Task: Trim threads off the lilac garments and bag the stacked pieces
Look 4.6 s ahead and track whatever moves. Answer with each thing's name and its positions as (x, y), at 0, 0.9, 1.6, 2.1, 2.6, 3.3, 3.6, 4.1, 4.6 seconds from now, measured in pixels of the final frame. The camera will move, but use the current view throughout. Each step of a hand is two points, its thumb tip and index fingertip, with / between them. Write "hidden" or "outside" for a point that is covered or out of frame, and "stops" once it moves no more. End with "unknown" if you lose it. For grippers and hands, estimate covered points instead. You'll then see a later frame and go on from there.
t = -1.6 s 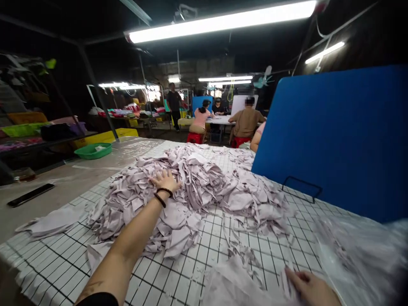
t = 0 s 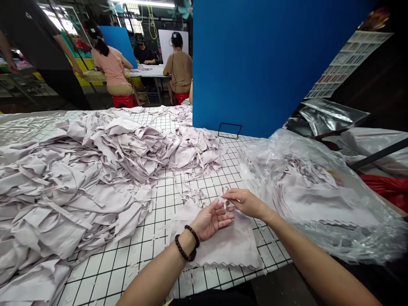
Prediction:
left hand: (217, 199)/(227, 205) (225, 224)/(219, 217) (227, 225)/(222, 224) (227, 223)/(222, 225) (227, 224)/(222, 224) (227, 228)/(223, 225) (228, 226)/(222, 224) (227, 227)/(221, 222) (226, 228)/(219, 216)
right hand: (229, 198)/(220, 198) (229, 214)/(232, 215) (227, 220)/(230, 222) (234, 222)/(237, 223) (227, 220)/(230, 222) (229, 223)/(232, 225) (231, 223)/(235, 224) (226, 208)/(233, 210) (228, 192)/(231, 192)

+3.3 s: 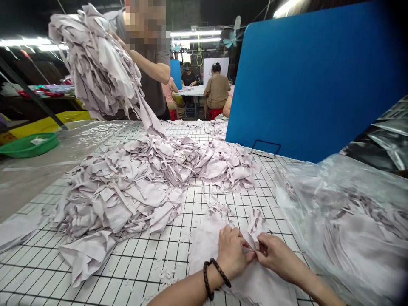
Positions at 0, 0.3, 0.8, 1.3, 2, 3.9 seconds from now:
stack of lilac scalloped garments: (239, 263) (241, 268) (242, 264) (240, 265) (241, 268) (219, 239)
left hand: (257, 256)/(252, 251) (259, 255)/(252, 251) (258, 255)/(250, 247) (257, 256)/(250, 240) (220, 230)/(218, 223) (214, 228)/(212, 221)
right hand: (261, 251)/(265, 255) (263, 252)/(268, 255) (258, 232)/(266, 237) (261, 216)/(264, 216) (211, 212)/(217, 210) unknown

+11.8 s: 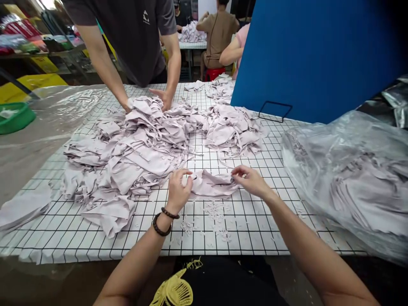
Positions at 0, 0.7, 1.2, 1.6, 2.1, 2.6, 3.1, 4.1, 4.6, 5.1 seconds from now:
lilac garment with straps: (214, 184) (219, 182) (215, 177) (214, 165) (214, 157) (227, 163) (226, 188) (218, 189) (231, 194) (233, 200)
left hand: (191, 180)/(191, 174) (200, 189)/(203, 184) (200, 171)/(203, 174) (187, 149)/(200, 146) (171, 143)/(178, 133) (185, 155)/(193, 150) (193, 176)/(201, 176) (200, 171)/(200, 175) (221, 190)/(221, 197) (228, 205)/(225, 212)
right hand: (234, 176)/(233, 175) (228, 196)/(227, 194) (233, 175)/(228, 161) (239, 161)/(241, 152) (236, 161)/(232, 157) (254, 146)/(246, 146) (248, 184)/(245, 179) (227, 196)/(219, 195) (220, 184)/(222, 180) (216, 173)/(214, 172)

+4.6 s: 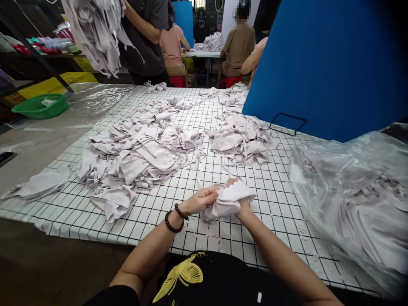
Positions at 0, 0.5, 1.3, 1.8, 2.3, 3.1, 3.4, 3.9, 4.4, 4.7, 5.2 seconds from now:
lilac garment with straps: (228, 200) (229, 206) (220, 205) (217, 203) (217, 200) (212, 205) (211, 205) (225, 202) (226, 222) (213, 223) (216, 204)
left hand: (218, 193)/(217, 200) (222, 209)/(219, 216) (203, 165)/(205, 168) (204, 163)/(207, 165) (205, 158)/(205, 160) (209, 177)/(211, 185) (196, 174)/(200, 180) (216, 173)/(223, 176) (220, 202)/(214, 210) (204, 211)/(198, 214) (186, 192)/(179, 192)
right hand: (219, 189)/(222, 185) (217, 178)/(215, 176) (208, 174)/(210, 171) (205, 164)/(209, 167) (207, 164)/(207, 167) unknown

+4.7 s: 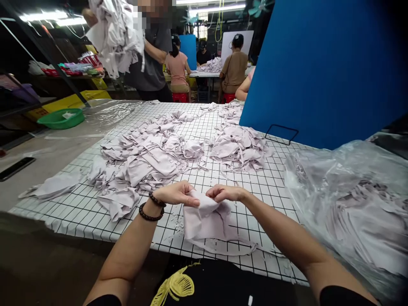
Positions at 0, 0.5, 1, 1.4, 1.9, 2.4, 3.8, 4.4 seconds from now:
lilac garment with straps: (207, 217) (209, 198) (232, 160) (229, 157) (213, 151) (225, 165) (251, 148) (254, 128)
left hand: (199, 204)/(194, 208) (183, 184)/(177, 185) (180, 149)/(174, 152) (181, 155)/(179, 148) (219, 135)/(217, 128) (224, 177)/(223, 168) (183, 125)/(187, 125) (210, 100)/(210, 106)
right hand: (215, 203)/(212, 205) (250, 194)/(254, 196) (300, 131)/(294, 132) (283, 135)/(283, 117) (205, 141)/(203, 133) (212, 121)/(218, 125) unknown

